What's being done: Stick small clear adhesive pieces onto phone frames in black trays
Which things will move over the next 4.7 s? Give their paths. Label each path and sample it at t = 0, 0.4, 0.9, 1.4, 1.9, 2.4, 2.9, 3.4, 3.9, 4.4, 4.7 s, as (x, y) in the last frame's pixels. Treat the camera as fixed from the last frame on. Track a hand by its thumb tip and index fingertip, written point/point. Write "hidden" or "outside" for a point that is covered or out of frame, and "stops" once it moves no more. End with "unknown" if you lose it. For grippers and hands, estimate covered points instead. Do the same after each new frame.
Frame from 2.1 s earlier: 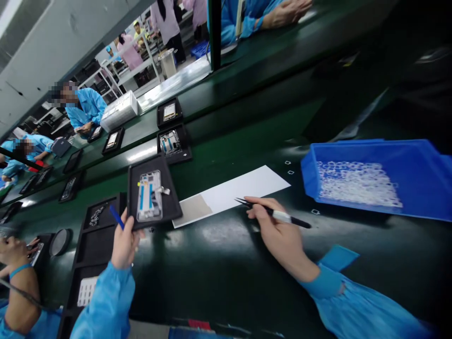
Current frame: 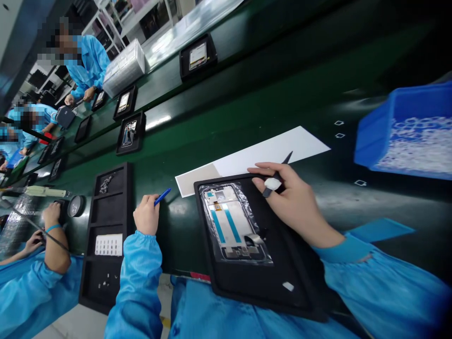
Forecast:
blue pen tool with cream tip: (162, 197) (147, 199) (193, 198) (169, 225) (178, 219) (188, 205) (182, 209) (179, 208) (186, 190) (197, 193) (198, 194)
black tweezers with white wrap: (274, 182) (282, 188) (255, 220) (253, 220) (248, 215) (255, 208) (256, 211) outside (238, 186) (254, 197) (253, 199)
left hand: (157, 200)/(158, 197) (165, 199)/(166, 200) (221, 204)/(215, 213) (167, 217)/(192, 223) (189, 207)/(199, 219) (205, 205)/(196, 204) (202, 207)/(193, 206) (201, 204)/(192, 204) (207, 190)/(196, 186) (216, 196)/(210, 192) (218, 197)/(213, 193)
right hand: (254, 179)/(255, 167) (253, 183)/(253, 172) (228, 211)/(226, 202) (225, 214)/(222, 200) (223, 215)/(220, 196) (229, 212)/(228, 194) (230, 213)/(227, 196) outside (245, 189)/(224, 180) (251, 204)/(243, 196) (249, 205)/(243, 197)

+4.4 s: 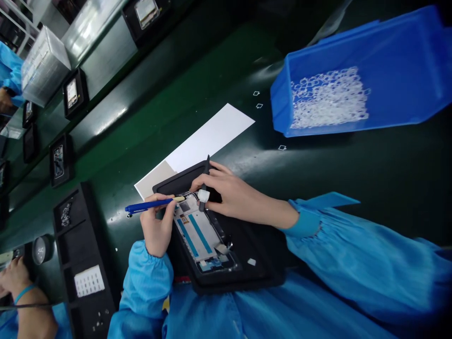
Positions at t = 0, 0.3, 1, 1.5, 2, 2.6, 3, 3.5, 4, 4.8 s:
blue pen tool with cream tip: (154, 204) (155, 205) (169, 214) (142, 203) (194, 216) (185, 191) (183, 185) (187, 184) (188, 185) (171, 192)
black tweezers with white wrap: (204, 191) (204, 192) (205, 193) (201, 197) (232, 174) (194, 140) (188, 142) (193, 146) (190, 147) (215, 188)
left hand: (172, 201)/(166, 199) (174, 201)/(169, 199) (182, 203)/(182, 202) (156, 198)/(152, 199) (177, 213)/(183, 200) (171, 192)/(171, 174) (180, 189)/(173, 176) (185, 188)/(178, 173) (183, 189)/(178, 173) (175, 197)/(179, 199)
right hand: (204, 198)/(194, 194) (203, 199)/(196, 194) (206, 198)/(196, 195) (200, 198)/(190, 197) (213, 169)/(208, 170) (175, 147)/(173, 151) (170, 146)/(171, 147) (176, 153)/(183, 153) (176, 154)/(182, 154) (190, 195)/(203, 197)

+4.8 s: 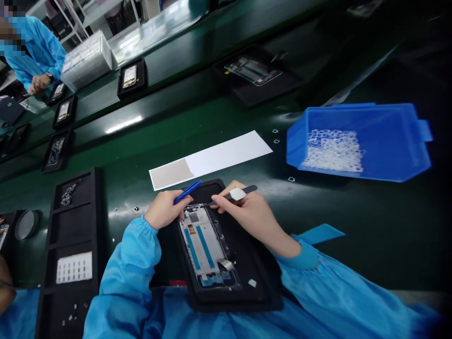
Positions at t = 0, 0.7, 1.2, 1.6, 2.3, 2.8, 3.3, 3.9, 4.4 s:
black tray with phone frame: (218, 245) (218, 245) (218, 245) (218, 245) (218, 245) (218, 245) (218, 245) (156, 169) (123, 129)
blue pen tool with cream tip: (186, 193) (191, 197) (191, 197) (191, 197) (201, 201) (198, 200) (196, 198) (134, 167) (95, 147)
black tweezers with white wrap: (236, 195) (226, 201) (226, 201) (226, 201) (229, 202) (226, 206) (234, 205) (266, 199) (240, 178)
left hand: (189, 198)/(191, 202) (193, 204)/(192, 209) stops
right hand: (211, 196)/(219, 202) (207, 199)/(212, 209) (207, 199)/(213, 210) (207, 200)/(213, 210) (210, 201)/(218, 208) (207, 204)/(213, 211) (213, 202)/(221, 210) (246, 184)/(237, 181) (227, 172)/(211, 167)

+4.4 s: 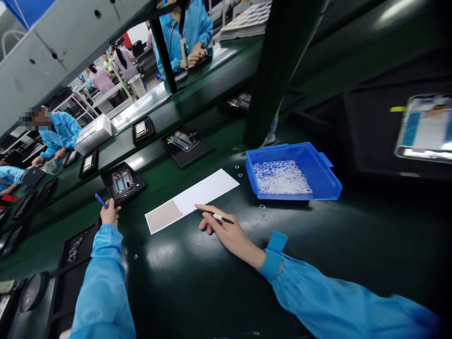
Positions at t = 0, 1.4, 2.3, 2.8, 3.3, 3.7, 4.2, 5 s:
black tray with phone frame: (124, 184) (98, 195) stops
black tray with phone frame: (413, 124) (217, 293) (216, 284) (213, 286) (210, 292) stops
blue pen tool with cream tip: (102, 202) outside (125, 263) (125, 258) (146, 266) (149, 264) (146, 313) (145, 275)
black tweezers with white wrap: (217, 217) (219, 212) (209, 223) (214, 225) (196, 265) (199, 260) (199, 269) (201, 255)
left hand: (116, 196)/(115, 196) outside (132, 261)/(134, 258) (136, 258)/(135, 256) (172, 271)/(168, 267) (163, 259)/(167, 267) (157, 297)/(174, 299) (160, 268)/(158, 271)
right hand: (203, 212)/(194, 208) (206, 210)/(206, 200) (198, 225)/(192, 215) (201, 222)/(196, 215) (180, 273)/(173, 256) (181, 277)/(180, 261) (180, 283)/(176, 263) (184, 274)/(179, 248)

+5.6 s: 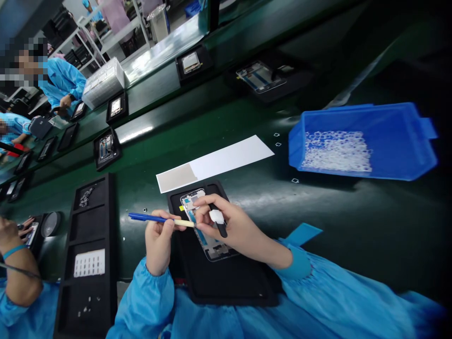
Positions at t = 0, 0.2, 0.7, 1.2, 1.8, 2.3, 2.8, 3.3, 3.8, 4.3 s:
blue pen tool with cream tip: (160, 219) (157, 221) (153, 219) (162, 209) (159, 212) (176, 215) (191, 211) (193, 215) (196, 217) (185, 213)
black tweezers with white wrap: (217, 217) (222, 220) (333, 156) (199, 191) (200, 197) (229, 205) stops
left hand: (172, 217)/(167, 218) (170, 216)/(165, 218) (171, 213)/(165, 214) (178, 204)/(174, 204) (176, 208)/(170, 208) (194, 213)/(190, 212) (207, 210)/(205, 209) (211, 212)/(209, 210) (213, 213)/(213, 213) (203, 210)/(200, 211)
right hand: (198, 222)/(195, 206) (200, 225)/(199, 212) (304, 156)/(293, 145) (203, 190)/(189, 191) (209, 198)/(191, 193) (228, 211)/(216, 206) (231, 215)/(218, 206) stops

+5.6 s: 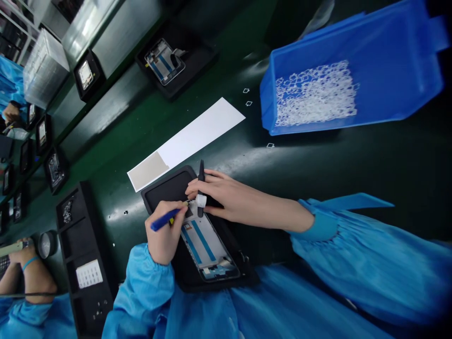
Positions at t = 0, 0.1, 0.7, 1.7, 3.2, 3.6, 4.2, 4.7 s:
blue pen tool with cream tip: (166, 218) (145, 212) (200, 224) (177, 186) (168, 186) (179, 192) (180, 192) (190, 194)
black tweezers with white wrap: (201, 197) (201, 198) (226, 178) (181, 147) (225, 186) (217, 190) (218, 191) (223, 193)
left hand: (183, 207)/(183, 208) (163, 205)/(163, 205) (181, 216)/(186, 205) (171, 185)/(169, 173) (171, 187)/(175, 190) (183, 199)/(182, 205) stops
right hand: (202, 205)/(187, 199) (202, 206)/(187, 199) (206, 176)/(195, 174) (168, 156)/(176, 156) (196, 190)/(211, 196) (195, 193)/(205, 200) (195, 193)/(204, 201) (198, 194)/(209, 202)

